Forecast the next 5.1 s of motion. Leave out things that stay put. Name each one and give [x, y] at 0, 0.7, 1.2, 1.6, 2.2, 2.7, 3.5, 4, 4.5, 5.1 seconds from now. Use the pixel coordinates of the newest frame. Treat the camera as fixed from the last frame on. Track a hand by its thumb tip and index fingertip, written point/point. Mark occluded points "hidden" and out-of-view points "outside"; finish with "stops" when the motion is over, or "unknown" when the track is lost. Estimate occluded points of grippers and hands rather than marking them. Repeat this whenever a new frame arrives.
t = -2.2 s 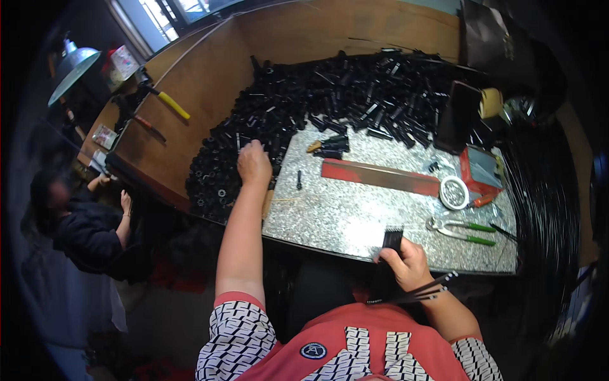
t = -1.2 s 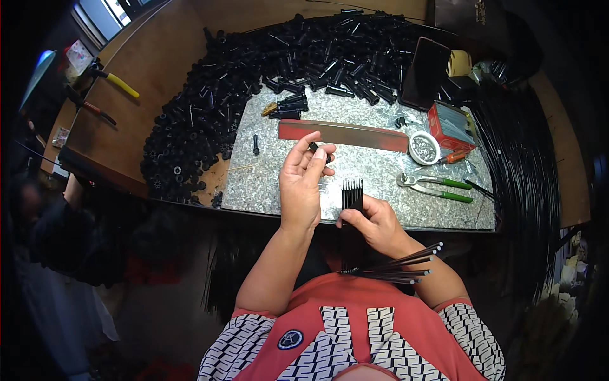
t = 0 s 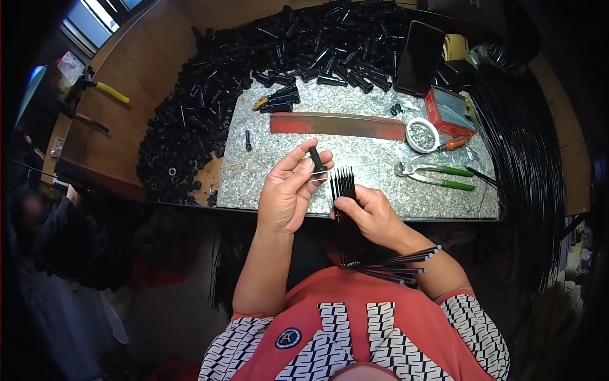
small black plastic umbrella notch: [317, 160] [322, 162] [320, 161] [321, 162] [323, 165] [324, 167] [324, 169] [328, 171] [326, 173] [334, 172]
left hand: [310, 161]/[314, 141] [315, 164]/[319, 144] [314, 162]/[317, 144] [314, 164]/[318, 144] [315, 167]/[319, 147] [317, 172]/[323, 154] [324, 186]/[325, 167] [326, 190]/[331, 169] [319, 185]/[331, 174] [323, 181]/[346, 173]

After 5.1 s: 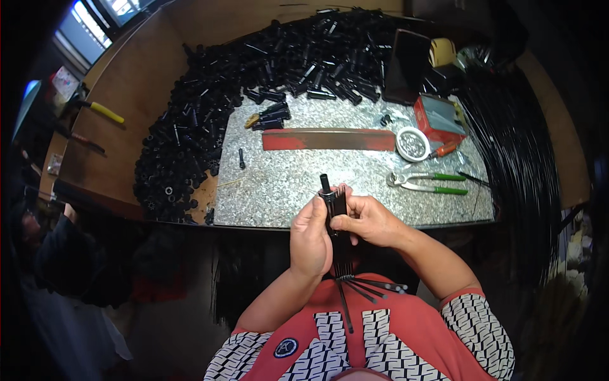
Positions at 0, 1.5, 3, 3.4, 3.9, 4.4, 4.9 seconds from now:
small black plastic umbrella notch: [326, 188] [314, 184] [319, 187] [320, 186] [326, 184] [336, 187] hidden
black plastic umbrella runner tube: hidden hidden hidden hidden [335, 119] [343, 160] [332, 169]
left hand: [315, 198]/[338, 189] [307, 193]/[320, 190] [310, 196]/[320, 191] [311, 196]/[326, 187] [317, 194]/[337, 181] [326, 197]/[346, 184] unknown
right hand: [329, 222]/[338, 227] [248, 120]/[250, 119] [351, 27]/[348, 27] [333, 100]/[335, 95] [344, 122]/[340, 109] [358, 160]/[344, 148] [329, 168]/[325, 155]

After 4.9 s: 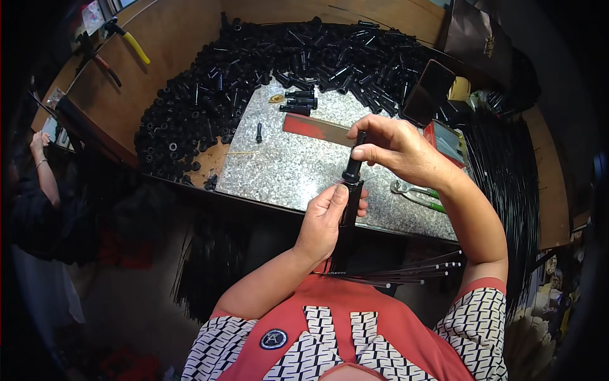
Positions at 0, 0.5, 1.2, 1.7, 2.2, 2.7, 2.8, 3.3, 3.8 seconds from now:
bundle of black umbrella ribs: [346, 232] [346, 233] [343, 231] [341, 230] [343, 231] [340, 229] [337, 229] [331, 225] [328, 227]
black plastic umbrella runner tube: [356, 158] [355, 161] [353, 163] [345, 162] [347, 161] [339, 160] [335, 160] [320, 157] [313, 164]
right hand: [355, 156]/[352, 144] [345, 155]/[359, 142] [341, 157]/[360, 150] [348, 198]/[347, 175] [349, 200]/[351, 177] [342, 196]/[350, 174] [341, 197]/[353, 170] [327, 199]/[332, 212] [329, 197]/[329, 214]

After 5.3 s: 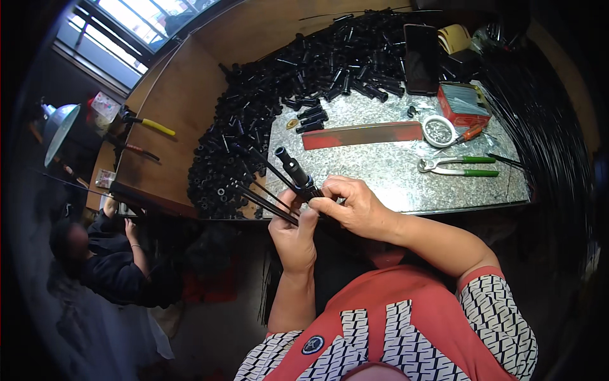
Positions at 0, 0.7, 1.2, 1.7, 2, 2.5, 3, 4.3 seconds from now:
bundle of black umbrella ribs: [312, 217] [302, 220] [295, 207] [276, 207] [274, 206] [274, 206] [272, 212] [284, 210]
black plastic umbrella runner tube: [294, 170] [284, 190] [291, 181] [267, 195] [267, 196] [274, 202] [267, 205] [283, 202]
left hand: [305, 202]/[298, 184] [303, 210]/[292, 194] [314, 200]/[274, 179] [301, 202]/[272, 187] [296, 204]/[275, 190] [301, 203]/[287, 196] [302, 209]/[286, 201] [314, 202]/[305, 201]
right hand: [315, 204]/[333, 205] [313, 219]/[329, 217] [308, 207]/[325, 206] [304, 212]/[315, 209] [306, 214]/[312, 212] [306, 214]/[316, 210] [304, 222]/[314, 213] [468, 175]/[474, 163]

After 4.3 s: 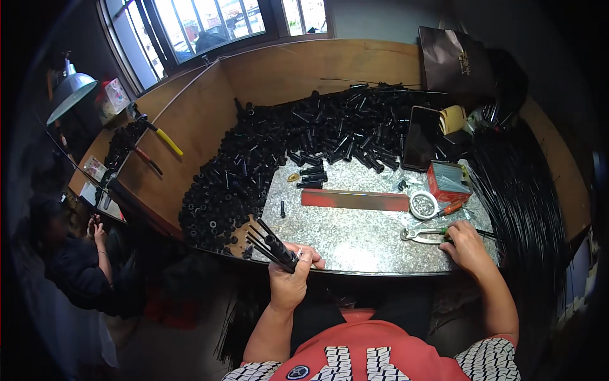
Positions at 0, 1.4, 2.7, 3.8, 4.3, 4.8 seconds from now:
bundle of black umbrella ribs: [280, 257] [308, 269] [305, 267] [308, 268] [305, 272] [293, 269]
black plastic umbrella runner tube: [281, 251] [310, 269] [307, 266] [311, 269] [308, 273] [294, 270]
green-handled pincers: [433, 236] [381, 264] [365, 293] [371, 293] [371, 285] [374, 287]
left hand: [308, 256]/[301, 253] [342, 297]/[337, 276] [336, 293]/[329, 268] [329, 309]/[331, 257] [336, 306]/[328, 257] [320, 307]/[325, 255]
right hand: [445, 246]/[451, 236] [401, 265]/[404, 253] [379, 308]/[383, 289] [395, 289]/[381, 309] [393, 296]/[386, 279] [396, 305]/[390, 271]

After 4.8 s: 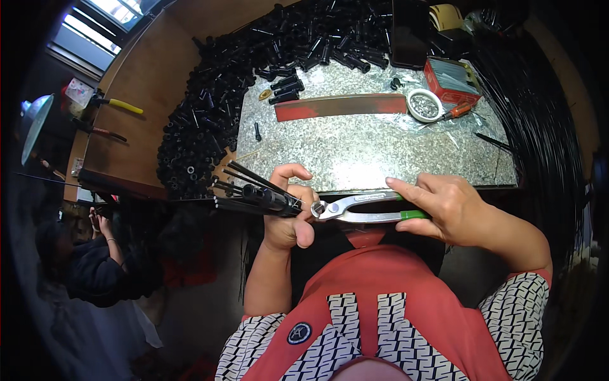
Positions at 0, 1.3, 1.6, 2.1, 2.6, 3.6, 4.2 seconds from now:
bundle of black umbrella ribs: [266, 198] [273, 201] [262, 198] [274, 197] [285, 190] [287, 210] [289, 197]
black plastic umbrella runner tube: [267, 198] [278, 203] [265, 199] [281, 201] [290, 193] [298, 210] [299, 198]
green-handled pincers: [373, 208] [376, 210] [421, 154] [387, 182] [390, 185] [383, 209] [378, 226]
left hand: [303, 243]/[307, 173] [290, 234]/[303, 196] [285, 228]/[295, 202] [322, 234]/[305, 203] [342, 220]/[313, 198] [330, 245]/[333, 193] [313, 234]/[331, 190]
right hand: [405, 229]/[392, 184] [407, 234]/[398, 195] [424, 215]/[445, 187] [416, 168]/[430, 156] [427, 174]/[444, 176] [418, 237]/[421, 196] [418, 241]/[412, 247]

